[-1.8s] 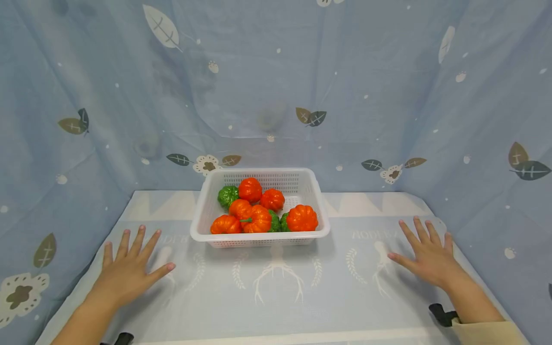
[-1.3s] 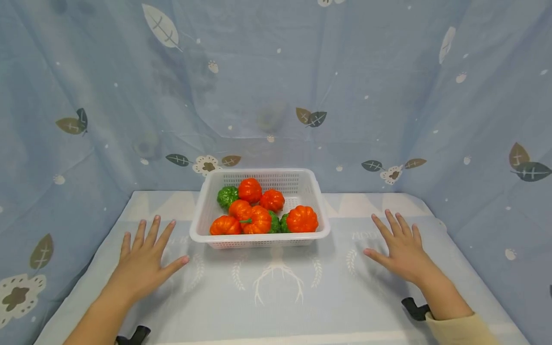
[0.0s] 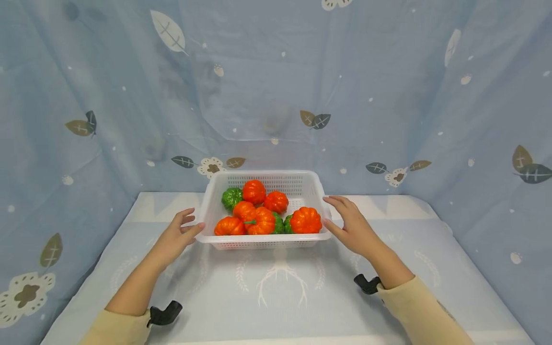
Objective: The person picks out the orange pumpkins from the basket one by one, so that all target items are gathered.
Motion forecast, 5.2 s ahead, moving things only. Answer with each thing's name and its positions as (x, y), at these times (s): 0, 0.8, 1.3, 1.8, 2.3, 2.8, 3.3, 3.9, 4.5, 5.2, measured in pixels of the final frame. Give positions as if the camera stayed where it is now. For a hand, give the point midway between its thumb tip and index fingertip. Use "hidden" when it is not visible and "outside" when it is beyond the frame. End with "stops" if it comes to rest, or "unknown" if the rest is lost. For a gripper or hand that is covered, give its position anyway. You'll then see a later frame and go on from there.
small orange pumpkin: (305, 221) (305, 221) (304, 221) (305, 221) (315, 213) (350, 200) (349, 197) (348, 202) (352, 211) (346, 204)
right hand: (321, 211) (304, 210) (300, 212) (301, 214) (313, 204) (349, 193) (349, 192) (348, 197) (353, 205) (350, 202)

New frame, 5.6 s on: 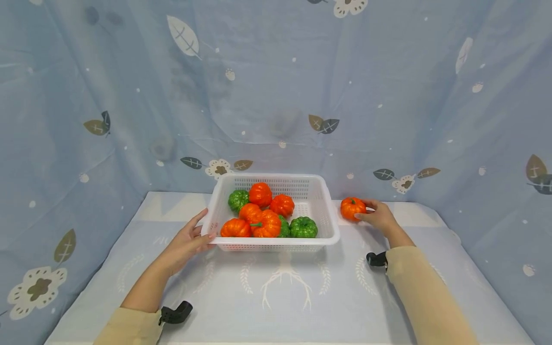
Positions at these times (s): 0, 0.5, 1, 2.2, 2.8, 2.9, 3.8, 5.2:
small orange pumpkin: (267, 224) (267, 224) (267, 224) (267, 224) (266, 224) (266, 224) (277, 217) (381, 199)
right hand: (357, 208) (357, 208) (357, 202) (276, 215) (263, 219) (263, 219) (278, 209) (390, 194)

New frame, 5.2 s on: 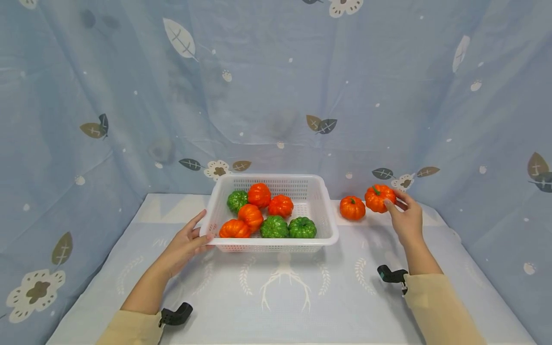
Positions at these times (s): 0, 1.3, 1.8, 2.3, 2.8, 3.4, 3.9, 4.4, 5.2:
small orange pumpkin: (379, 198) (377, 209) stops
right hand: (389, 194) (386, 206) (387, 206) (390, 202) (377, 197) (338, 182) (301, 180) (287, 185) (282, 198)

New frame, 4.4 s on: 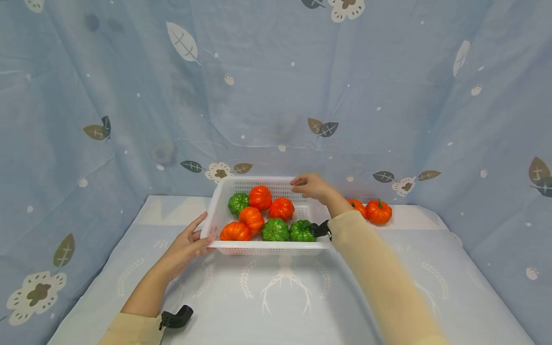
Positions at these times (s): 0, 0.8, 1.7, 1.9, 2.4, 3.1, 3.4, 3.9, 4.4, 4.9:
small orange pumpkin: (281, 209) (281, 209) (288, 202) (294, 200) (316, 189) (382, 196) (398, 211) (412, 214) stops
right hand: (289, 187) (283, 200) (287, 195) (292, 191) (317, 180) (384, 188) (400, 202) (412, 207) stops

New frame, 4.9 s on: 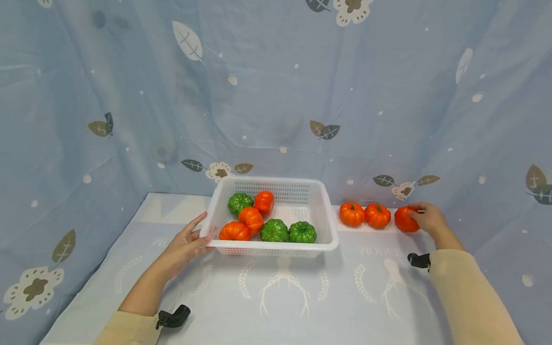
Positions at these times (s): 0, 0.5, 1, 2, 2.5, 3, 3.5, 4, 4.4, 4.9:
right hand: (408, 211) (417, 217) (414, 227) (410, 221) (410, 221) (412, 218) (406, 209) (379, 199) (350, 186) (299, 177)

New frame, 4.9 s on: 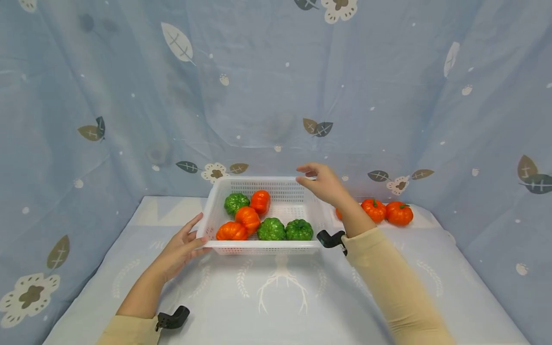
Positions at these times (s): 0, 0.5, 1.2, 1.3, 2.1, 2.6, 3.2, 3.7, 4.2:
small orange pumpkin: (260, 201) (260, 201) (260, 202) (260, 201) (260, 205) (266, 203) (285, 201) (318, 199) (355, 206)
right hand: (294, 175) (265, 181) (257, 193) (257, 194) (257, 199) (264, 197) (284, 192) (320, 192) (357, 202)

